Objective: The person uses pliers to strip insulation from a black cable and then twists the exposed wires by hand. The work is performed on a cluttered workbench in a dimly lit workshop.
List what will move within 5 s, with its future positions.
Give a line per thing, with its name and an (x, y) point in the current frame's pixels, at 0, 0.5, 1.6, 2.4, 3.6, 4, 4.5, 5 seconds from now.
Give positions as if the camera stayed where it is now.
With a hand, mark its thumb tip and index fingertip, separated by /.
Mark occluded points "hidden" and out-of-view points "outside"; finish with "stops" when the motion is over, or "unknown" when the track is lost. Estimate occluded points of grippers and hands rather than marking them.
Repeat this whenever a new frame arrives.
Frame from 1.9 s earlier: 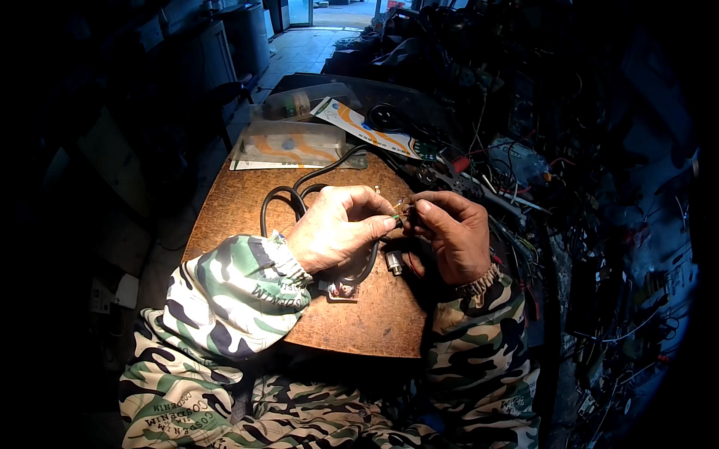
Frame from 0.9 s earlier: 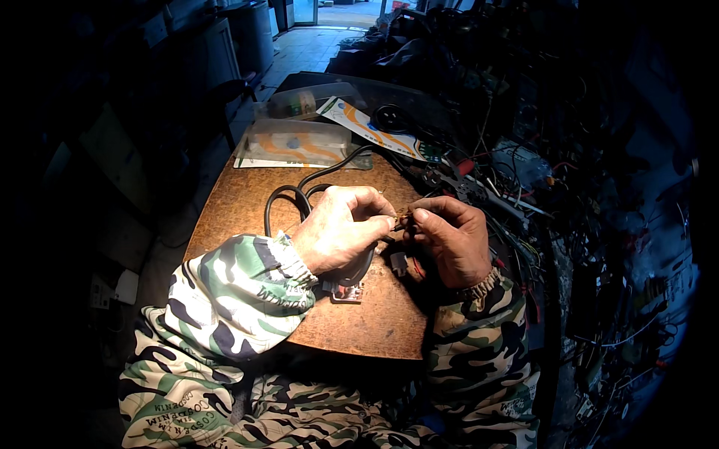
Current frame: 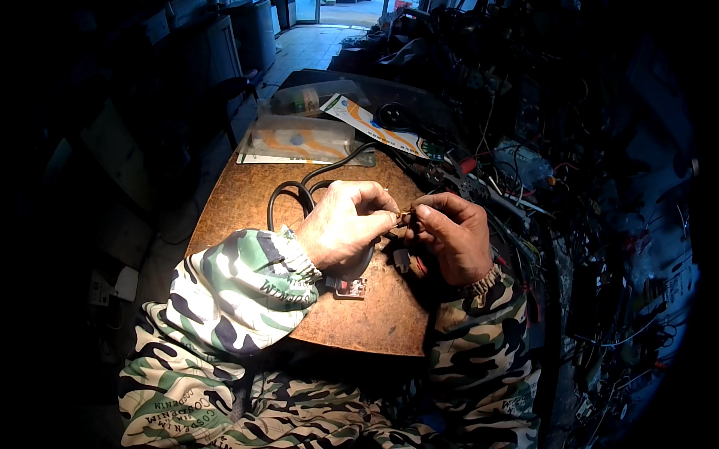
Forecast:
black power cable: (368, 256) (367, 256) (344, 227) (355, 228) (357, 224) (356, 236) stops
left hand: (396, 219)/(392, 215) (394, 219)/(392, 216) (365, 171)/(362, 169) (372, 175)/(369, 173) (364, 172)/(364, 171) (372, 190)/(371, 192) (374, 195)/(376, 196) (374, 199)/(374, 199)
right hand: (422, 208)/(413, 206) (422, 207)/(413, 205) (444, 184)/(435, 187) (439, 190)/(432, 191) (461, 123)/(450, 124) (399, 191)/(389, 171) (386, 199)/(382, 188) (384, 201)/(380, 190)

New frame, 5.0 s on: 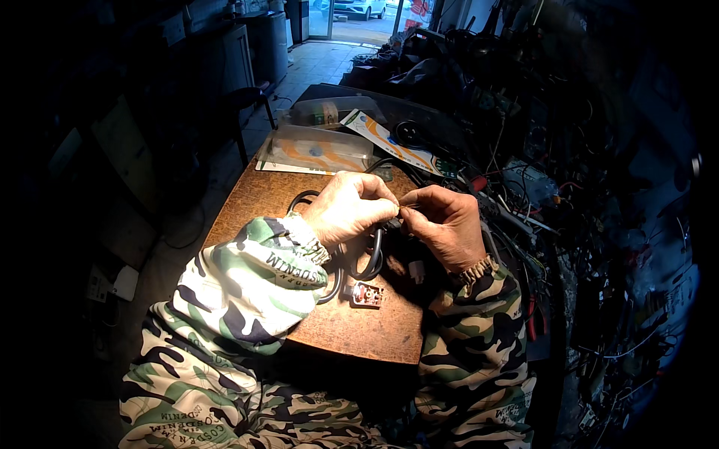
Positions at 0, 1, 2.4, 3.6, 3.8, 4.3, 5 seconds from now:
black power cable: (376, 249) (374, 249) (362, 226) (383, 255) (373, 238) (374, 242) (373, 246)
wire stripper pliers: hidden hidden (455, 197) (431, 186) (453, 183) (443, 167) (413, 171)
left hand: (393, 210)/(392, 211) (391, 212)/(391, 213) (374, 166)/(374, 165) (396, 205)/(396, 199) (383, 181)/(382, 180) (387, 186)/(383, 184) (388, 197)/(387, 190)
right hand: (403, 212)/(399, 201) (401, 216)/(398, 205) (473, 219)/(471, 186) (421, 219)/(447, 181) (432, 209)/(438, 195) (417, 197)/(433, 194) (414, 220)/(437, 180)

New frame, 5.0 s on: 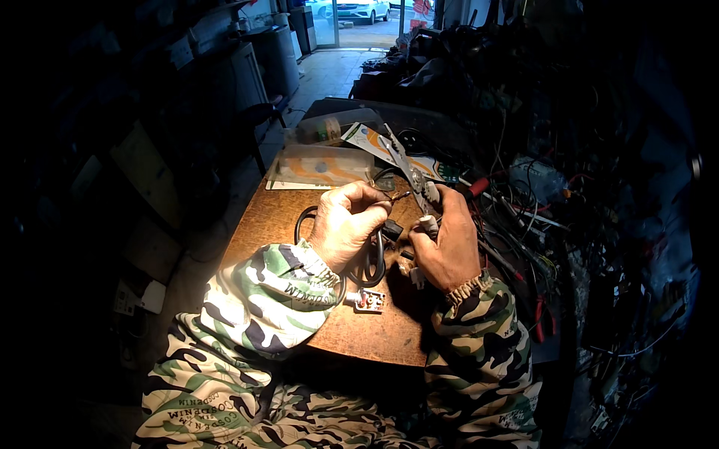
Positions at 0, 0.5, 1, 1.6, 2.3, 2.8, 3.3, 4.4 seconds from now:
black power cable: (380, 256) (391, 263) (389, 263) (387, 265) (390, 267) stops
wire stripper pliers: (416, 182) (403, 194) (399, 196) (396, 196) (394, 195) (393, 194) (393, 194) (401, 194)
left hand: (391, 209)/(391, 202) (402, 218)/(404, 210) (399, 222)/(406, 208) (396, 224)/(402, 212) (400, 225)/(403, 208) (400, 224)/(401, 210) (401, 225)/(402, 211) (406, 225)/(413, 208)
right hand: (419, 230)/(440, 189) (405, 238)/(428, 193) (404, 239)/(427, 196) (407, 239)/(428, 199) (408, 245)/(426, 208) (407, 242)/(427, 205) (407, 244)/(426, 216) (412, 241)/(428, 206)

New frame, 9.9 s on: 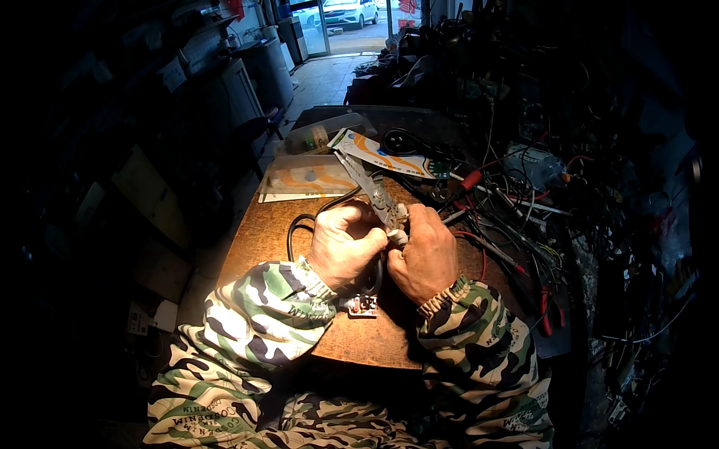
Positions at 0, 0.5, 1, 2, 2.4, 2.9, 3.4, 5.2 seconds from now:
wire stripper pliers: (382, 201) (376, 201) (375, 202) (452, 169) (458, 170) (459, 168) (462, 168) (403, 214)
left hand: (389, 231)/(392, 221) (387, 229)/(391, 219) (381, 231)/(388, 216) (378, 220)/(374, 216) (382, 225)/(377, 222) (382, 224)/(380, 217) (389, 227)/(385, 219) (387, 232)/(391, 228)
right hand: (402, 241)/(409, 213) (395, 244)/(404, 206) (394, 244)/(402, 208) (410, 207)/(412, 199) (409, 208)/(412, 197) (408, 207)/(412, 196) (412, 206)/(416, 194) (400, 221)/(405, 203)

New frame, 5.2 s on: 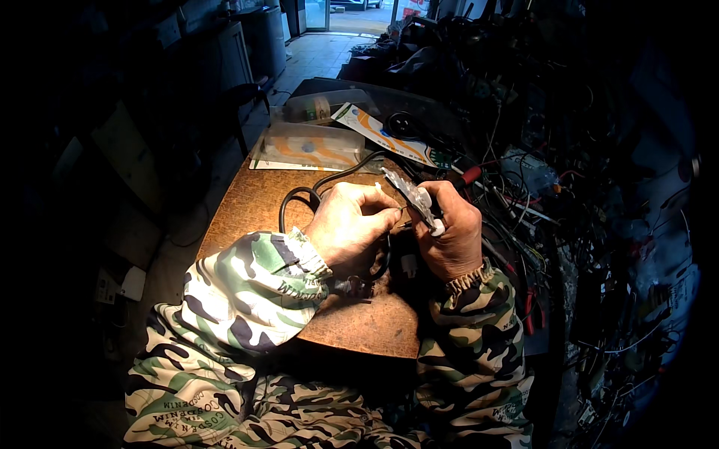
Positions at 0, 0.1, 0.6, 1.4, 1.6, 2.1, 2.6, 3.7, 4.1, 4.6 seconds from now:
black power cable: (385, 258) (389, 259) (381, 259) (392, 250) (389, 252) (388, 258) (389, 258) (397, 258) (391, 258) (393, 245)
wire stripper pliers: (418, 200) (421, 202) (444, 180) (476, 177) (480, 169) (479, 169) (468, 169) (475, 175) (468, 172) (446, 183)
left hand: (396, 216)/(399, 212) (400, 216)/(404, 213) (406, 219)/(406, 210) (401, 206)/(407, 212) (404, 212)/(409, 213) (408, 214)/(409, 220) (405, 222)/(405, 224) (410, 216)/(407, 218) (408, 218)/(406, 219) (392, 192)/(391, 195)
right hand: (413, 206)/(422, 189) (416, 208)/(424, 191) (413, 207)/(429, 192) (426, 200)/(431, 184) (425, 203)/(430, 187) (422, 211)/(428, 193) (411, 212)/(420, 199) (417, 210)/(429, 206) (413, 211)/(426, 203) (452, 225)/(461, 210)

